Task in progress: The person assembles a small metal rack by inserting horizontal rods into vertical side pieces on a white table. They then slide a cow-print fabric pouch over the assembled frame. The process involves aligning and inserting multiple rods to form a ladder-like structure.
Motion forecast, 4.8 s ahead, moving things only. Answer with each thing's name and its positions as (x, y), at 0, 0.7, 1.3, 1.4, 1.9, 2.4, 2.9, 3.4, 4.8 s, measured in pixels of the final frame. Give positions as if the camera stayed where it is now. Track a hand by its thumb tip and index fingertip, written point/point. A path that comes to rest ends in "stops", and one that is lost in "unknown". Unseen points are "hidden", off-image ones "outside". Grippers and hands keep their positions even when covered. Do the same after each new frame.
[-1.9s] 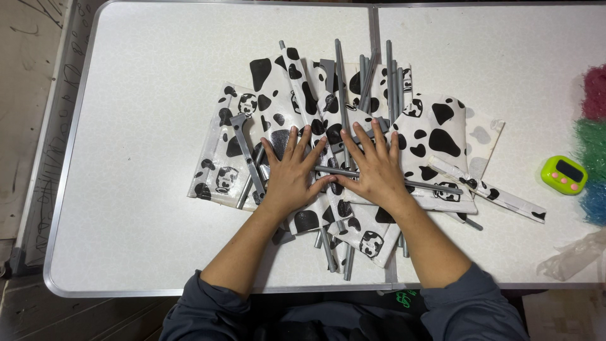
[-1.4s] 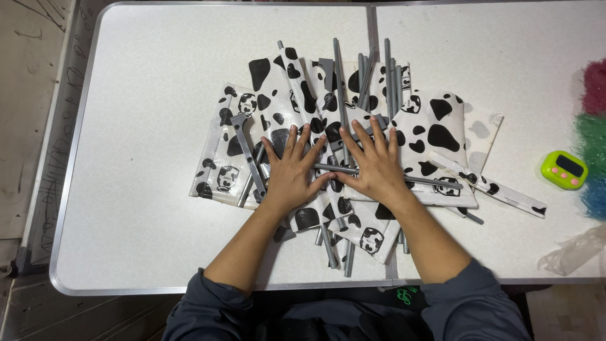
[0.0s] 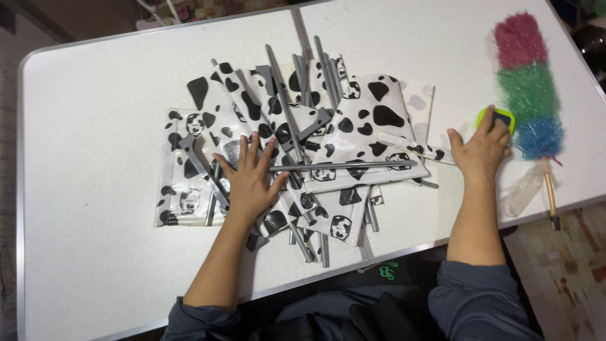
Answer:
gray plastic side piece: (212, 182) (212, 182) (210, 204) (212, 201) (215, 190) (213, 187) (174, 180) (152, 201) (146, 240)
cow-print fabric sheet: (244, 128) (244, 128) (244, 128) (244, 128) (244, 128) (244, 128) (244, 128) (244, 128) (159, 147)
gray metal rod: (343, 166) (331, 163) (353, 103) (390, 104) (331, 130) (300, 139) (273, 162) (306, 147) (316, 194)
gray metal rod: (283, 102) (283, 102) (283, 102) (283, 102) (283, 102) (246, 97) (212, 136) (258, 126) (269, 177)
left hand: (288, 172)/(272, 139) (191, 147)/(167, 127) (211, 166)/(185, 145) (206, 163)/(186, 144) (197, 148)/(190, 138) (192, 146)/(194, 139) (164, 147)/(161, 141) (172, 162)/(147, 146) (149, 158)/(148, 146)
right hand: (449, 135)/(493, 109) (298, 169)/(298, 160) (320, 103)/(307, 93) (359, 93)/(354, 80) (302, 129)/(306, 118) (268, 133)/(266, 117) (233, 162)/(233, 150) (263, 155)/(282, 143) (272, 207)/(285, 183)

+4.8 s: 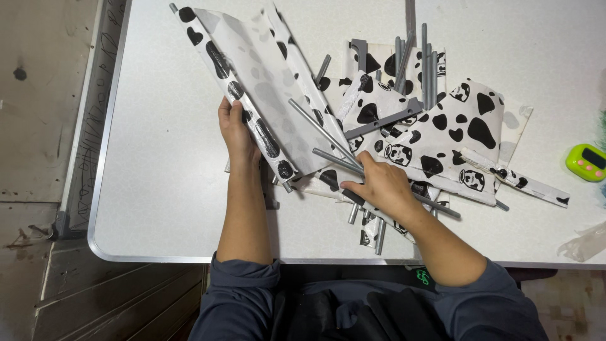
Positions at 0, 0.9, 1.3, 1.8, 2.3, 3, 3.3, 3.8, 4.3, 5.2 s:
cow-print fabric sheet: (265, 95) (231, 87) (219, 86) (215, 76) (246, 70) (255, 65) (244, 70) (265, 70) (268, 74) (264, 76)
gray metal rod: (386, 183) (488, 162) (543, 156) (443, 144) (395, 135) (377, 169) (444, 133) (477, 123) (479, 132) (479, 132)
gray metal rod: (346, 153) (449, 136) (515, 121) (470, 163) (347, 139) (367, 165) (444, 131) (470, 110) (470, 117) (470, 117)
gray metal rod: (327, 118) (400, 118) (444, 114) (376, 152) (369, 176) (371, 171) (462, 136) (486, 133) stops
gray metal rod: (232, 98) (201, 113) (203, 123) (203, 103) (236, 103) (245, 100) (239, 103) (256, 106) (258, 102) (308, 120)
left hand: (236, 104)/(236, 92) (205, 112)/(196, 103) (202, 118)/(192, 111) (218, 102)/(215, 93) (237, 100)/(234, 91) (236, 97)/(238, 86) (226, 100)/(229, 95) (256, 103)/(252, 95) (264, 99)/(258, 93) (256, 99)/(253, 92)
right hand: (342, 184)/(360, 164) (457, 164)/(470, 151) (523, 164)/(530, 158) (454, 166)/(453, 150) (356, 152)/(357, 135) (360, 170)/(344, 147) (416, 129)/(402, 112) (459, 120)/(468, 98) (449, 128)/(470, 101) (372, 144)/(380, 140)

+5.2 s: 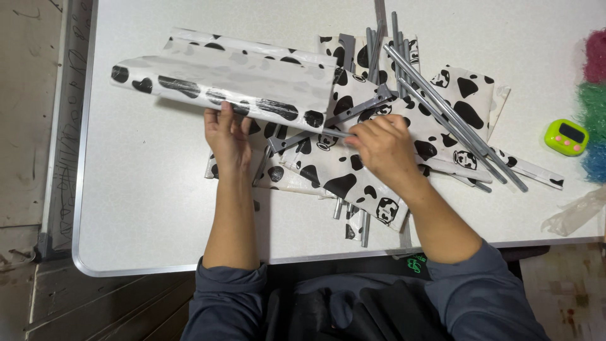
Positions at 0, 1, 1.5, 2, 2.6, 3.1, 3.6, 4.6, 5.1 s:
gray plastic side piece: (250, 171) (250, 171) (250, 171) (250, 171) (250, 171) (250, 171) (250, 171) (250, 171) (293, 150)
gray plastic side piece: (333, 120) (333, 120) (333, 120) (333, 120) (333, 120) (338, 120) (320, 112) (202, 60) (230, 65)
cow-print fabric sheet: (232, 80) (230, 84) (213, 82) (238, 87) (342, 51) (475, 53) (455, 61) (467, 50) (467, 50)
gray metal rod: (270, 121) (379, 135) (468, 105) stops
gray metal rod: (282, 121) (282, 121) (282, 121) (282, 121) (282, 121) (282, 121) (282, 121) (282, 121) (317, 116)
cow-print fabric sheet: (268, 156) (268, 156) (268, 156) (268, 156) (268, 156) (268, 156) (268, 156) (268, 156) (313, 131)
cow-print fabric sheet: (352, 161) (352, 161) (352, 161) (352, 161) (352, 161) (352, 161) (352, 161) (352, 161) (387, 146)
left hand: (225, 104)/(223, 97) (221, 106)/(218, 103) (213, 106)/(205, 98) (244, 106)/(242, 114) (304, 130)/(291, 104) (295, 148)/(287, 125) (273, 130)/(267, 123) (198, 102)/(187, 95) (216, 105)/(206, 92)
right hand: (344, 140)/(352, 135) (398, 141)/(387, 133) (478, 126)/(479, 117) (439, 121)/(455, 100) (433, 68)/(429, 48) (515, 107)/(524, 97) (471, 126)/(488, 110) (281, 187)/(256, 168) (321, 192)/(293, 174)

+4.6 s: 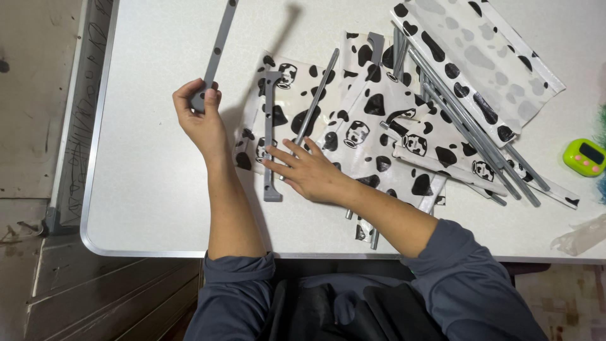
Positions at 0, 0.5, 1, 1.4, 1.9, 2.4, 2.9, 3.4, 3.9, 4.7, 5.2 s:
gray plastic side piece: (270, 135) (309, 147) (330, 148) (345, 141) (335, 140) (331, 143) stops
gray plastic side piece: (219, 47) (248, 55) (252, 60) (273, 62) (286, 65) (297, 67) (292, 61) (281, 58) (290, 58) (297, 60) (296, 61)
gray metal rod: (312, 112) (333, 115) (339, 112) (354, 105) (350, 109) (349, 113) (349, 113) (344, 112) (388, 84) (499, 108) (488, 107)
cow-print fabric sheet: (298, 118) (328, 129) (342, 128) (353, 127) (347, 121) (344, 125) stops
cow-print fabric sheet: (379, 147) (405, 151) (430, 158) (449, 157) (459, 145) (449, 149) stops
cow-print fabric sheet: (450, 137) (468, 139) (486, 140) (504, 140) (512, 130) (496, 135) stops
left hand: (212, 90)/(201, 83) (229, 94)/(220, 80) (234, 100)/(230, 86) (249, 111)/(247, 92) (271, 121)/(260, 107) (285, 138)/(273, 108) (271, 123)/(259, 111) (265, 110)/(251, 99) (273, 122)/(266, 110) stops
right hand: (289, 182)/(265, 161) (329, 191)/(301, 170) (352, 195)/(324, 172) (346, 184)/(335, 165) (374, 171)/(366, 152) (416, 150)/(420, 131) (443, 153)/(453, 134) (353, 149)/(354, 129) (397, 129)/(400, 97) (533, 138)/(539, 130) (512, 142)/(518, 122)

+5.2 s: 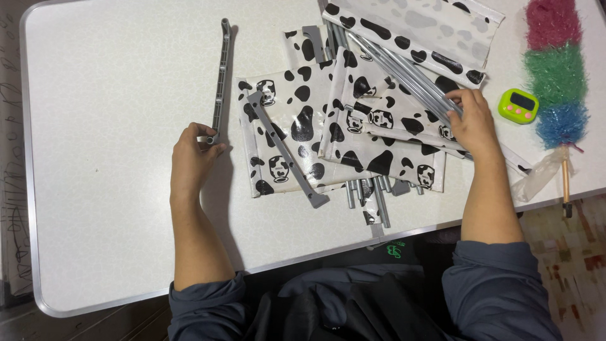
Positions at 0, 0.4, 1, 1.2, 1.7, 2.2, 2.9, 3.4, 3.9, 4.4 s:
gray plastic side piece: (221, 82) (219, 84) (215, 79) (213, 80) (196, 66) (183, 62) (184, 65) (194, 64) (198, 62) (189, 65)
gray metal rod: (421, 87) (415, 95) (391, 112) (390, 111) (340, 88) (314, 109) (316, 112) (318, 116) (319, 113) (321, 118)
left hand: (222, 145)/(212, 136) (223, 150)/(213, 138) (216, 141)/(205, 132) (217, 144)/(208, 135) (198, 121)/(181, 111) (193, 119)/(174, 109) (193, 122)/(179, 108) (190, 122)/(174, 105) (198, 121)/(187, 109) (197, 120)/(188, 110)
right hand: (449, 115)/(449, 96) (450, 123)/(442, 100) (422, 128)/(411, 111) (424, 125)/(414, 106) (379, 102)/(375, 91) (349, 112)/(344, 103) (353, 111)/(347, 106) (349, 117)/(346, 112) (351, 112)/(348, 107) (347, 119)/(343, 113)

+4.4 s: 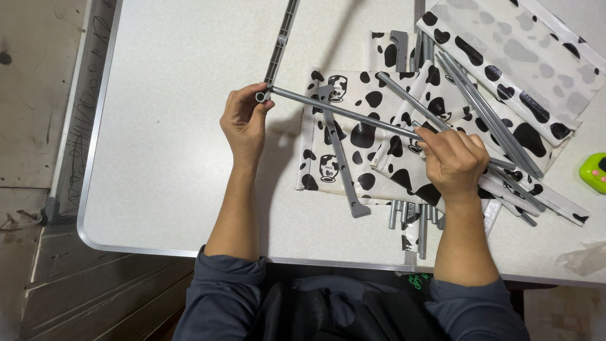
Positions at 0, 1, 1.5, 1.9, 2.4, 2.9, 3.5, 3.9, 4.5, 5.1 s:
gray plastic side piece: (281, 43) (241, 51) (246, 55) (253, 56) (200, 36) (205, 36) (201, 33) (209, 49) (238, 57) (266, 52)
gray metal rod: (390, 128) (380, 139) (391, 145) (399, 146) (368, 107) (372, 105) (371, 99) (393, 116) (394, 150) (393, 158)
left hand: (271, 99)/(267, 87) (237, 88)/(259, 91) (235, 88)/(262, 92) (245, 90)/(272, 95) (206, 82)/(232, 86) (214, 86)/(238, 89) (213, 84)/(237, 86) (210, 82)/(238, 84) (233, 86)/(256, 95) (251, 89)/(273, 94)
right hand: (420, 136)/(419, 129) (394, 145)/(397, 133) (405, 155)/(405, 147) (413, 152)/(413, 144) (510, 118)/(502, 94) (499, 107)/(480, 104) (541, 38)/(530, 35) (484, 131)/(555, 110) (478, 149)/(476, 135) (440, 175)/(451, 164)

